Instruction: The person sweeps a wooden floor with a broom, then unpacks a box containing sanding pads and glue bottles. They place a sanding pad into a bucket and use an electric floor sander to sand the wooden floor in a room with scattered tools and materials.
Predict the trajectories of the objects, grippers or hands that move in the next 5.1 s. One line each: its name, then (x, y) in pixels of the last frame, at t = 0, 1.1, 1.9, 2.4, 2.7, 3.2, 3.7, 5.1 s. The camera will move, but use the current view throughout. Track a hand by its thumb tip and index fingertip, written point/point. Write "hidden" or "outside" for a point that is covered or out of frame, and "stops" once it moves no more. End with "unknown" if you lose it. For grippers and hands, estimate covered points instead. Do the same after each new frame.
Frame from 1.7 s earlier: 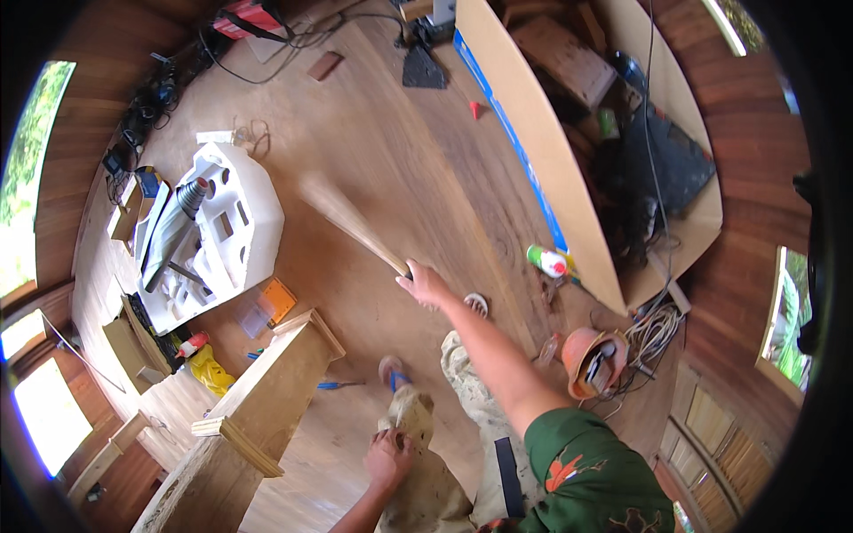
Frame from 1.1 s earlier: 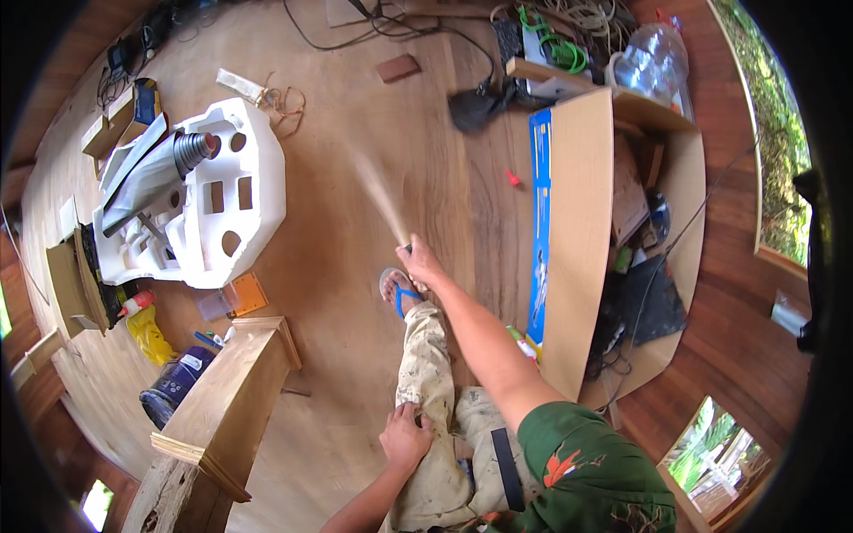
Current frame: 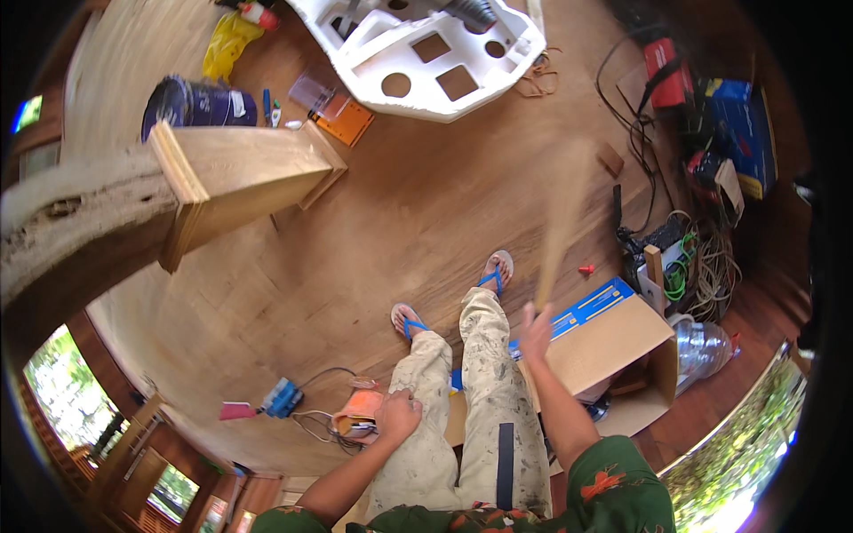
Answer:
short straw hand broom: (558, 237) (520, 224) (650, 193) (561, 210) (520, 214) (441, 201) stops
left hand: (418, 404)/(411, 398) (427, 413)/(423, 409) (442, 411)/(435, 401) (406, 418)/(399, 408) (409, 418)/(403, 409) (379, 422)/(392, 415) (279, 398)/(291, 393) (171, 281)/(179, 279)
right hand: (524, 309)/(537, 305) (481, 309)/(496, 309) (632, 289)/(649, 277) (526, 288)/(533, 292) (497, 270)/(498, 279) (338, 359)/(342, 331) (289, 348)/(299, 327) (182, 238)/(197, 228)

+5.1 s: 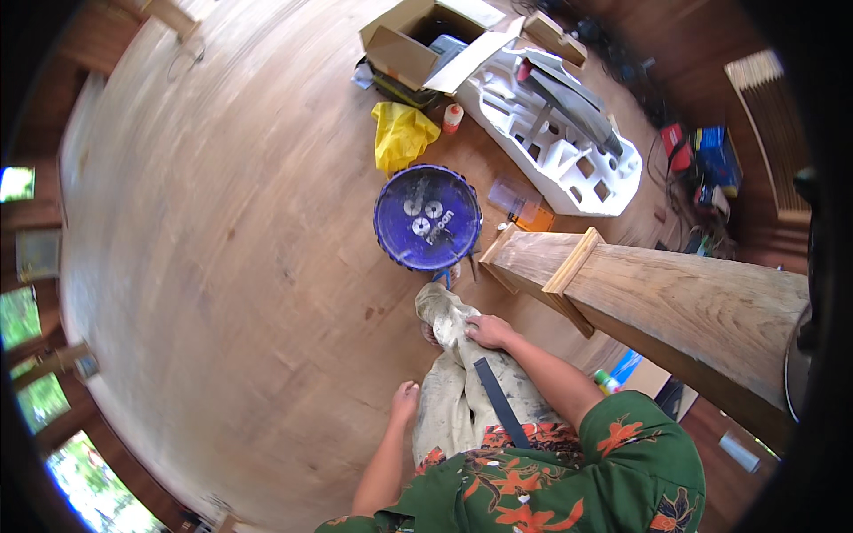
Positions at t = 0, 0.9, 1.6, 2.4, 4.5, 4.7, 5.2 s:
purple paint bucket with lid: (426, 220) (426, 220) (397, 237) (406, 230) (409, 210) stops
yellow tote bag: (401, 135) (401, 135) (401, 135) (401, 135) (432, 91) (433, 79) (432, 59)
blue-handled chisel: (457, 272) (457, 272) (457, 272) (457, 272) (503, 226) (494, 214) (480, 179)
blue-handled scraper: (466, 215) (466, 215) (466, 215) (466, 215) (502, 199) (497, 184) (479, 142)
small white and green glue bottle: (478, 219) (478, 219) (478, 226) (497, 238) hidden (498, 217) (498, 217)
left hand: (416, 385)/(412, 382) (390, 189)/(377, 195) (328, 244)/(328, 244) (327, 249)/(326, 248) (426, 85)/(422, 89) (432, 76)/(436, 76) (385, 53)/(387, 53)
right hand: (467, 333)/(468, 322) (472, 244)/(464, 254) (475, 238)/(485, 238) (493, 239)/(503, 244) (502, 184)/(504, 189) (506, 170)/(508, 176) (496, 126)/(497, 136)

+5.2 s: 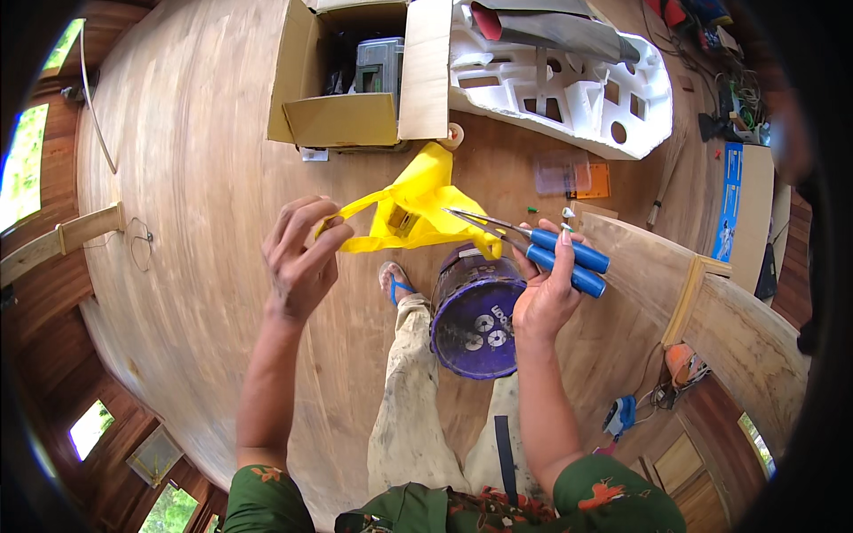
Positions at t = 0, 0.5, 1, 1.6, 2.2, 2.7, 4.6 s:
yellow tote bag: (420, 207) (407, 208) (423, 207) (420, 215) (393, 251) (429, 248) (479, 208)
blue-handled chisel: (546, 240) (462, 219) (513, 196) (453, 211) hidden hidden hidden
blue-handled scraper: (554, 266) (463, 237) (511, 218) (454, 223) hidden hidden hidden
left hand: (335, 223)/(339, 228) (357, 239)/(360, 193) (362, 221)/(378, 202) (386, 290)/(433, 295) (306, 271)/(341, 240) (279, 338)/(320, 261) (382, 369)/(385, 350)
right hand: (568, 235)/(568, 232) (447, 215)/(456, 210) (508, 189)/(513, 188) (444, 201)/(446, 206) (437, 282)/(443, 274) (433, 233)/(433, 219) (513, 457)/(498, 445)

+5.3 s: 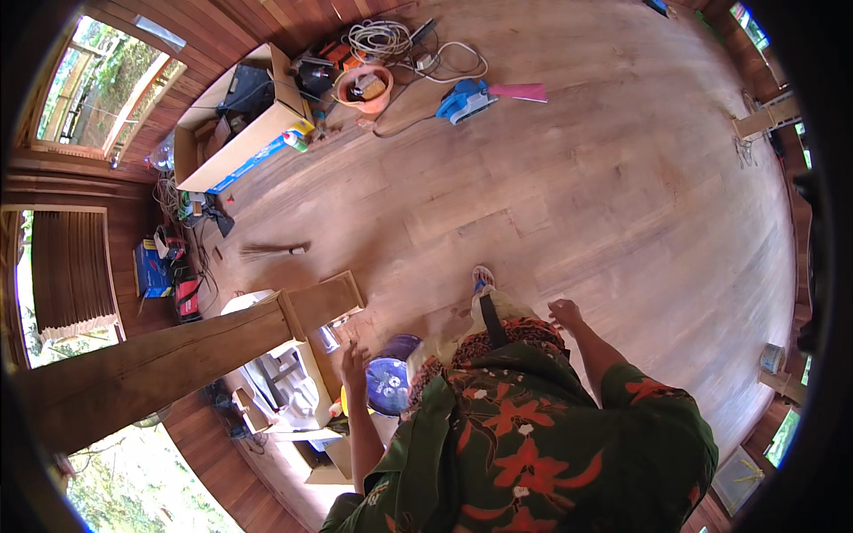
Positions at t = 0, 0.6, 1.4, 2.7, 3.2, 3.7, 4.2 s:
blue electric sander with pink dust bag: (465, 100) (465, 100) (465, 100) (469, 103) (456, 116) (427, 135) (412, 159)
left hand: (358, 351)/(357, 344) (343, 332)/(346, 327) (281, 135)/(287, 136) (463, 108)/(463, 107) (453, 121)/(456, 116) (420, 147)/(424, 140) (402, 177)/(408, 170)
right hand: (547, 305)/(548, 308) (494, 263)/(498, 269) (377, 179)/(386, 186) (408, 237)/(436, 243) (409, 235)/(436, 239) (350, 172)/(356, 167) (302, 171)/(304, 172)

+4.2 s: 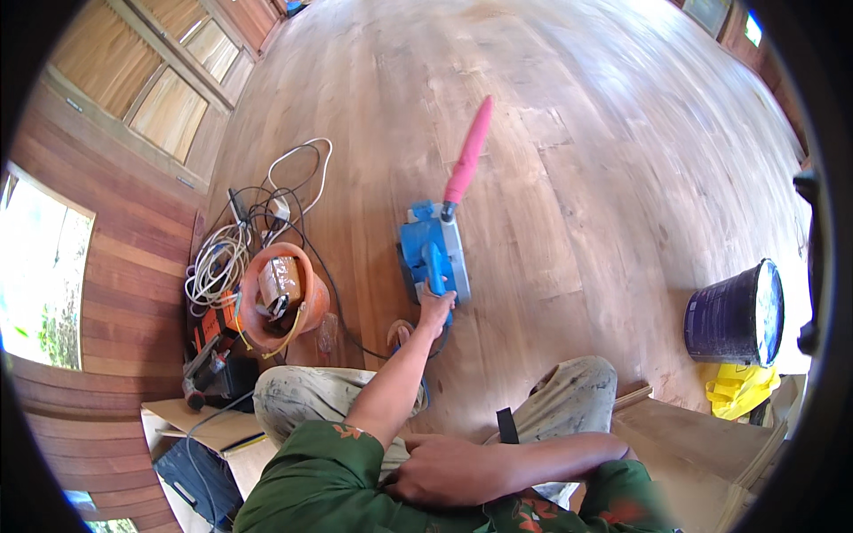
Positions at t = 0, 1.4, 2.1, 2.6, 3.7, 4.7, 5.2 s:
blue electric sander with pink dust bag: (433, 257) (456, 280) (456, 280) (456, 280) (457, 262) (456, 239) (455, 263)
orange bucket holding supplies: (283, 296) (283, 296) (283, 296) (283, 296) (287, 285) (311, 422) outside
small dark blue and yellow item: hidden (411, 518) (762, 322) hidden hidden hidden hidden
left hand: (454, 293)/(444, 280) (492, 469)/(497, 458) (458, 415)/(467, 410) (466, 428)/(475, 417) (306, 312)/(310, 311) (343, 445)/(340, 442) outside
right hand: (411, 494)/(413, 489) (451, 513)/(423, 488) (750, 320)/(749, 323) (525, 326)/(528, 311) (465, 278)/(469, 279) (446, 268)/(449, 278) (450, 269)/(453, 277)

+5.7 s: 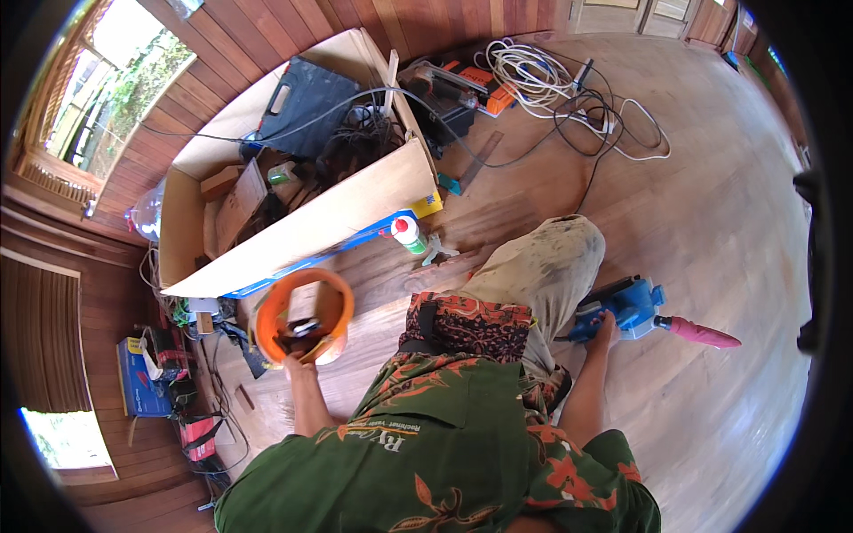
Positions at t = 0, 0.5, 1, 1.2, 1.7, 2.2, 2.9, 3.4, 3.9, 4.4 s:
blue electric sander with pink dust bag: (617, 310) (625, 313) (630, 312) (630, 310) (623, 311) (623, 313) (625, 311) (633, 308) (692, 254) (690, 222)
orange bucket holding supplies: (305, 317) (274, 324) (273, 307) (273, 307) hidden hidden hidden hidden hidden hidden
left hand: (294, 347)/(295, 338) (292, 334)/(300, 321) (470, 262)/(478, 245) (450, 269)/(461, 256) (529, 248)/(535, 230) (560, 233)/(574, 219) (566, 191)/(572, 172) (562, 181)/(572, 167) stops
right hand: (608, 308)/(602, 310) (610, 315)/(607, 317) (605, 323)/(605, 326) (605, 322)/(604, 326) (605, 322)/(604, 328) (600, 329)/(597, 332) (598, 323)/(592, 328) (606, 318)/(598, 326) (678, 259)/(675, 266) (678, 227)/(674, 233)

